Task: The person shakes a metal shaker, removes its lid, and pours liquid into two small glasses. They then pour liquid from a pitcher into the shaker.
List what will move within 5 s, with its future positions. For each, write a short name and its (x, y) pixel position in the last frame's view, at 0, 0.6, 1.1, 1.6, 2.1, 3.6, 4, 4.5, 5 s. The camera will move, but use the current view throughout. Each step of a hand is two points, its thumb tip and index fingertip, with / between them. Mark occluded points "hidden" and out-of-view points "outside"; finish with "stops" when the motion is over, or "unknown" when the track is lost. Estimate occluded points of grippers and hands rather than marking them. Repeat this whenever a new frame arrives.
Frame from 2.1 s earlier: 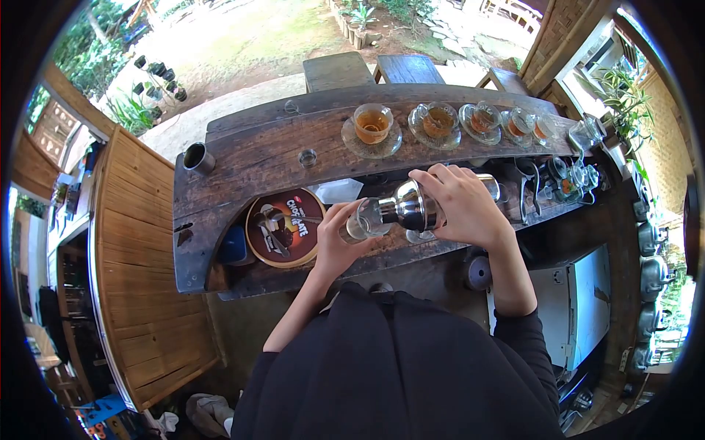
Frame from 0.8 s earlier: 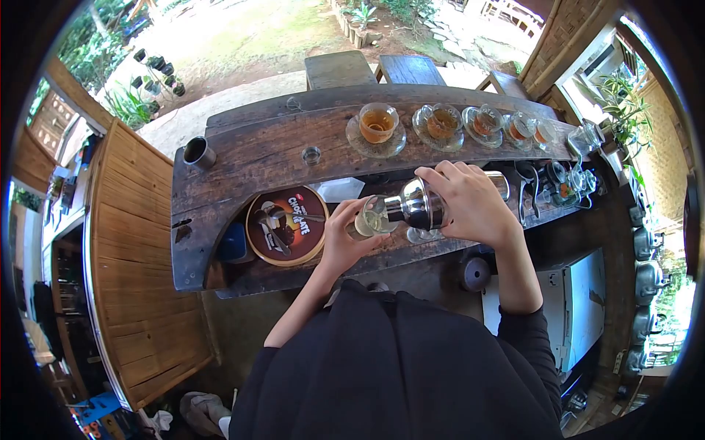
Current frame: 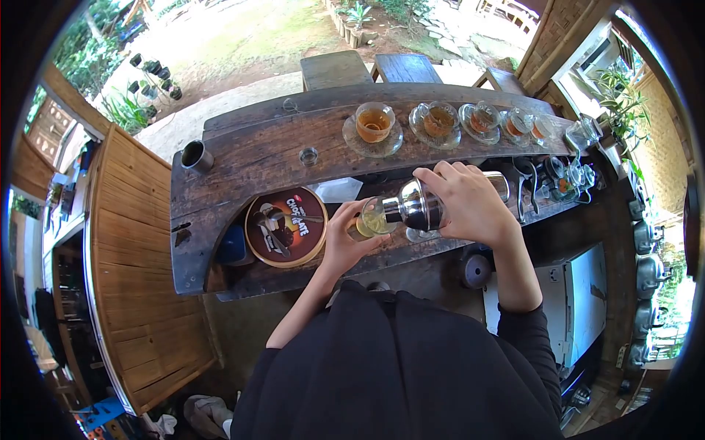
steel cocktail shaker body: (471, 195) (472, 195) (475, 197) (479, 200) (480, 201) (457, 207) (449, 211) (454, 214) (462, 216)
steel shaker strainer lid: (412, 206) (413, 206) (416, 207) (419, 208) (421, 207) (459, 197) (452, 199) (456, 202) (462, 204)
small clear glass: (371, 219) (371, 219) (375, 220) (379, 220) (382, 219) (379, 235) stops
left hand: (385, 236)/(375, 200) (387, 236)/(376, 200) (389, 237)/(379, 201) (392, 237)/(383, 202) (393, 237)/(386, 202) (386, 246)/(378, 224) (379, 249)/(373, 221) (377, 217)/(380, 191) (388, 214)/(380, 185)
right hand: (445, 220)/(421, 174) (447, 222)/(425, 173) (450, 224)/(428, 174) (451, 225)/(431, 176) (453, 225)/(435, 177) (445, 237)/(463, 175) (439, 240)/(458, 178) (443, 243)/(461, 182) (449, 243)/(469, 182)

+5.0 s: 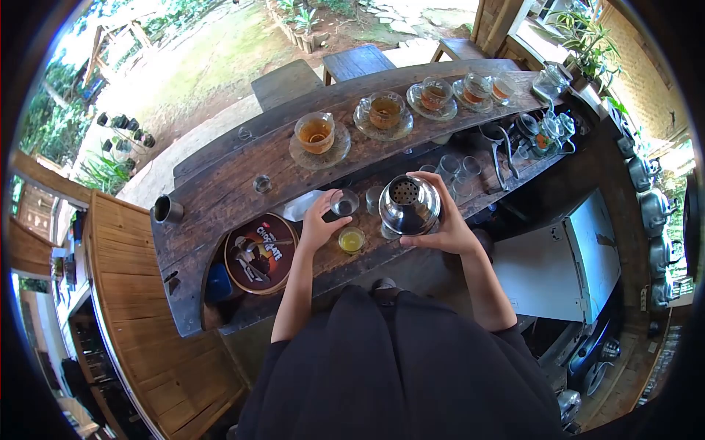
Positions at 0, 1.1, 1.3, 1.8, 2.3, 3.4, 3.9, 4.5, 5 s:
steel cocktail shaker body: (411, 212) (441, 181) (440, 178) (437, 174) (432, 170) (428, 165) (437, 156) (437, 152) (411, 189)
steel shaker strainer lid: (408, 200) (387, 205) (385, 207) (380, 209) (376, 209) (370, 199) (378, 197) (375, 191) (381, 191)
small clear glass: (344, 203) (347, 235) (349, 235) (348, 236) (347, 234) (340, 226) (349, 220) (347, 215) (346, 214)
left hand: (351, 221)/(338, 193) (364, 247)/(349, 207) (364, 248)/(350, 209) (363, 248)/(350, 209) (364, 246)/(350, 208) (357, 240)/(340, 205) (362, 235)/(348, 200) (361, 231)/(346, 197) (361, 229)/(342, 195)
right hand: (403, 244)/(411, 174) (424, 207)/(390, 171) (421, 204)/(385, 173) (412, 195)/(380, 176) (402, 189)/(375, 177) (408, 195)/(367, 164) (398, 176)/(379, 163) (400, 176)/(376, 157) (407, 217)/(395, 158)

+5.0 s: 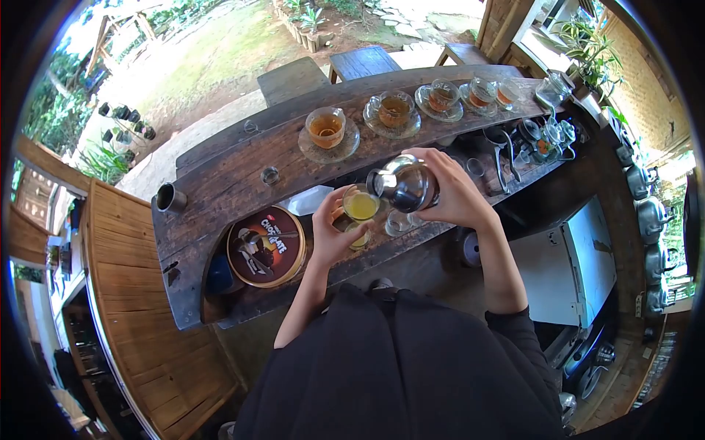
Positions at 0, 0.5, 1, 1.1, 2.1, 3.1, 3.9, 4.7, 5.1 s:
steel cocktail shaker body: (423, 184) (462, 169) (448, 184) (439, 189) (382, 250) (395, 259) (399, 219) (388, 212) (378, 194)
steel shaker strainer lid: (394, 184) (474, 155) (459, 169) (449, 172) (367, 240) (296, 262) (279, 259) (271, 259) (269, 258)
small clear glass: (359, 206) (340, 201) (343, 206) (344, 205) hidden (341, 210) stops
left hand: (371, 222)/(353, 188) (347, 213)/(332, 192) (351, 216)/(337, 196) (349, 217)/(334, 197) (391, 245)/(395, 230) (245, 240)/(287, 215) (245, 246)/(272, 222) (242, 248)/(264, 225) (239, 248)/(261, 225)
right hand: (418, 211)/(410, 152) (446, 197)/(475, 142) (439, 213)/(463, 157) (427, 219)/(455, 153) (369, 283)/(368, 204) (369, 265)/(423, 223) (384, 250)/(368, 201) (380, 244)/(354, 210) (367, 223)/(343, 186)

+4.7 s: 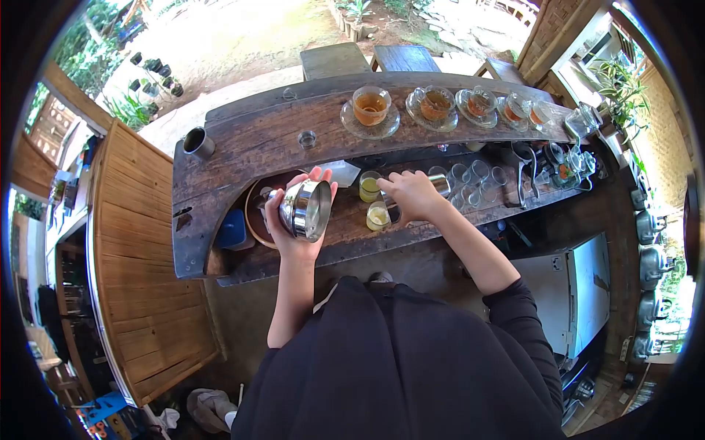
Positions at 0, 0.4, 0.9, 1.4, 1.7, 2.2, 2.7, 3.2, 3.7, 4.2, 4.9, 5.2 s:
steel cocktail shaker body: (416, 195) (411, 176) (398, 157) (399, 157) (399, 158) (406, 164) (399, 161) (384, 139) (323, 136) (264, 146) (272, 136) (277, 139)
steel shaker strainer lid: (303, 210) (301, 209) (294, 213) (297, 211) (299, 211) (302, 203) (313, 201) (279, 209) (260, 223) (222, 224) (239, 201) (216, 193)
left hand: (276, 193)/(304, 175) (272, 193)/(301, 174) (263, 199)/(290, 178) (266, 196)/(293, 177) (268, 194)/(297, 174) (272, 184)/(305, 167) (280, 180)/(316, 163) (247, 198)/(274, 175) (228, 215)/(250, 192) (188, 230)/(208, 202) (246, 205)/(223, 187) (230, 194)/(202, 186)
right hand: (403, 225)/(384, 187) (395, 202)/(379, 162) (389, 187)/(366, 155) (389, 187)/(365, 154) (389, 189)/(366, 155) (387, 187)/(376, 145) (386, 183)/(385, 138) (369, 175)/(385, 106) (312, 170)/(330, 101) (254, 174)/(273, 116) (258, 155)/(285, 111) (263, 160)/(289, 114)

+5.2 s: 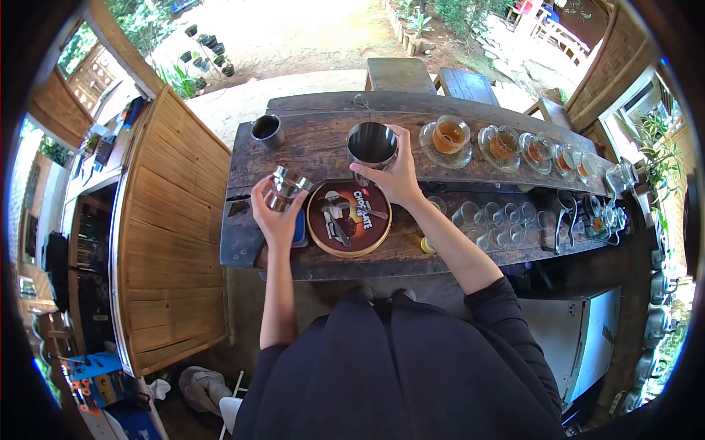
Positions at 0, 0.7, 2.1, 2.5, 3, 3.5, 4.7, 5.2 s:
steel cocktail shaker body: (371, 151) (362, 149) (529, 263) (573, 303) (585, 279) (596, 243) (600, 250) (600, 251)
steel shaker strainer lid: (286, 188) (278, 180) (269, 176) stops
left hand: (305, 193)/(275, 179) (294, 188)/(258, 165) (509, 274)/(526, 236) (557, 316)/(573, 283) (579, 296)/(589, 266) (591, 259)/(598, 232) (601, 266)/(598, 240) (601, 266)/(598, 240)
right hand: (353, 168)/(386, 129) (345, 168)/(378, 128) (516, 275)/(552, 253) (567, 312)/(588, 296) (597, 290)/(603, 276) (611, 245)/(612, 244) (619, 235)/(616, 237) (619, 233)/(616, 235)

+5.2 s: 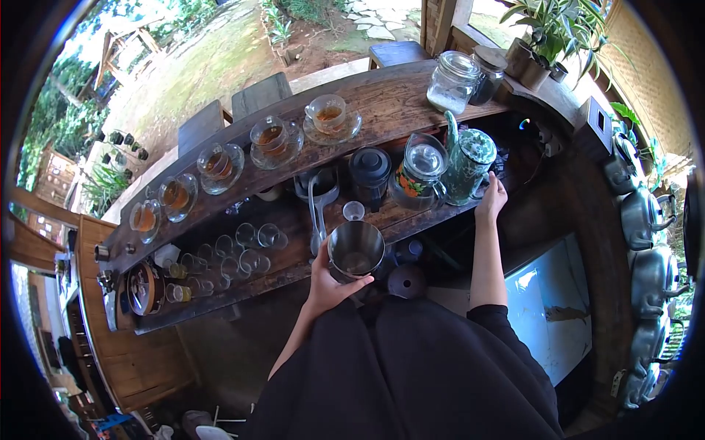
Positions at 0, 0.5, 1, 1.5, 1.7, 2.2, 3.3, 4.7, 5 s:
steel cocktail shaker body: (355, 252) (362, 253) (351, 256) (356, 258) (348, 263) (329, 269) (376, 233) (374, 251) (375, 251)
glass pitcher with orange fruit print: (420, 172) (420, 172) (420, 172) (420, 170) (419, 169) (423, 175) (445, 250) (437, 253) (437, 251)
left hand: (368, 279)/(343, 235) (372, 281)/(350, 235) (364, 284)/(338, 240) (369, 286)/(342, 239) (363, 290)/(334, 244) (346, 295)/(315, 256) (381, 259)/(362, 208) (369, 273)/(362, 227) (371, 274)/(363, 226)
right hand: (492, 172)/(486, 177) (499, 184)/(494, 190) (492, 175)/(485, 185) (444, 181)/(447, 187) (440, 177)/(431, 195) (447, 183)/(443, 203) (476, 242)/(478, 263) (460, 241)/(486, 256) (458, 239)/(487, 253)

